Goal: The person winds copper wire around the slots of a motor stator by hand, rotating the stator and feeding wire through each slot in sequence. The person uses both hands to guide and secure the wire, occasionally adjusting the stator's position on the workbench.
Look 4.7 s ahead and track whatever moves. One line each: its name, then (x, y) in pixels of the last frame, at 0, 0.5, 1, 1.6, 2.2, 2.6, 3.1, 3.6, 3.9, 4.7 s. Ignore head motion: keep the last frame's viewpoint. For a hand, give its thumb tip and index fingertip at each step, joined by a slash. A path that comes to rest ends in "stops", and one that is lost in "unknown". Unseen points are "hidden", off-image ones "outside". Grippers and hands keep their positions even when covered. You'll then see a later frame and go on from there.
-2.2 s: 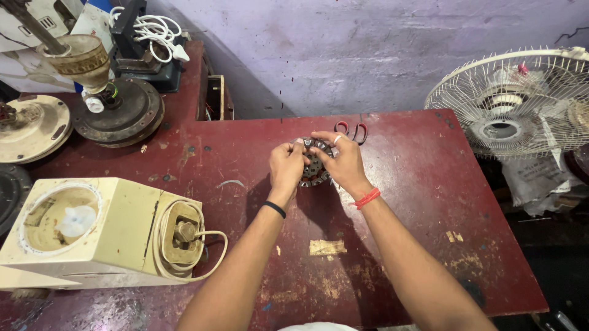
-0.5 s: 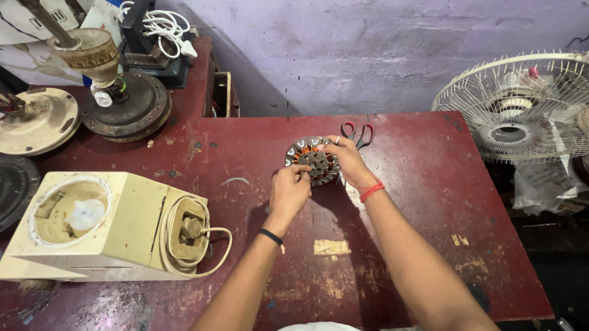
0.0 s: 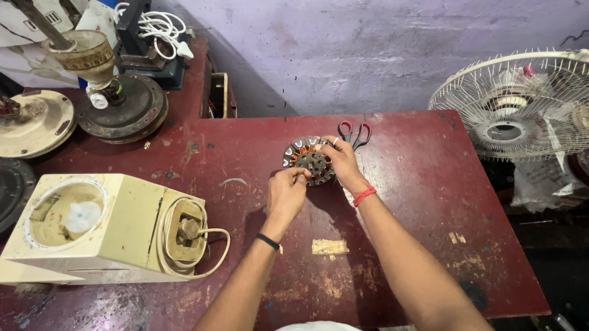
thin copper wire strand: hidden (307, 178) (298, 205) (302, 169) (301, 182) (293, 195) (296, 175) (304, 133) hidden hidden
left hand: (300, 176)/(308, 175) (303, 185)/(307, 183) (279, 253)/(287, 251) (290, 182)/(294, 190) (287, 210)/(292, 204) (274, 266)/(282, 265) (285, 203)/(291, 205) (296, 144)/(302, 153) (303, 145)/(309, 156) (307, 157)/(311, 168)
right hand: (319, 147)/(316, 145) (310, 153)/(316, 133) (311, 152)/(323, 136) (312, 151)/(324, 137) (311, 152)/(325, 138) (310, 154)/(313, 138) (311, 165)/(306, 155) (316, 152)/(322, 134) (317, 149)/(325, 131) (312, 155)/(311, 140)

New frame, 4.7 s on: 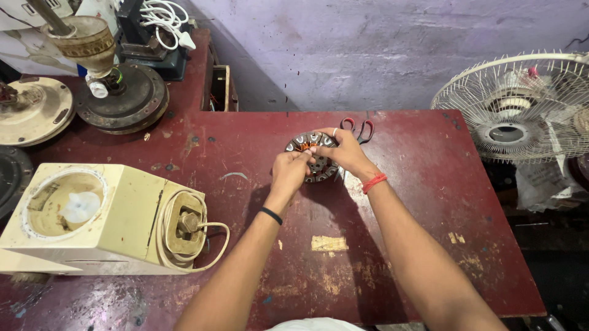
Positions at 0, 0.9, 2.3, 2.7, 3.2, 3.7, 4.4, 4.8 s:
thin copper wire strand: hidden (302, 171) (300, 186) (301, 192) (302, 200) (304, 207) (300, 177) hidden
left hand: (308, 153)/(313, 165) (297, 190)/(306, 184) (287, 229)/(295, 226) (268, 280)/(273, 277) (307, 151)/(308, 156) (290, 243)/(298, 239) (296, 208)/(298, 217) (299, 148)/(306, 155)
right hand: (314, 151)/(313, 136) (313, 157)/(316, 141) (312, 149)/(324, 131) (311, 150)/(322, 133) (313, 150)/(324, 133) (313, 150)/(324, 134) (311, 158)/(309, 148) (319, 151)/(318, 145)

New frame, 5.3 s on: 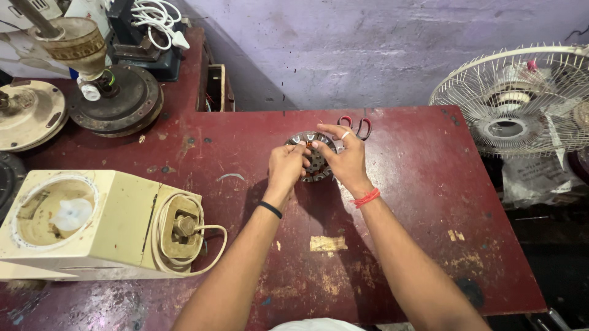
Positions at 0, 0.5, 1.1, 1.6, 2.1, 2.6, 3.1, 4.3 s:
thin copper wire strand: hidden hidden (300, 166) (299, 173) (299, 179) (298, 182) (298, 187) hidden
left hand: (302, 142)/(308, 154) (307, 149)/(311, 161) (298, 173)/(307, 178) (291, 188)/(300, 183) (294, 193)/(302, 195) (295, 196)/(303, 196) (293, 214)/(301, 213) (290, 223)/(297, 223)
right hand: (316, 144)/(320, 126) (312, 146)/(311, 130) (309, 155)/(308, 143) (308, 155)/(311, 140) (308, 154)/(310, 141) (308, 151)/(315, 129) (308, 148)/(318, 127) (309, 147)/(323, 132)

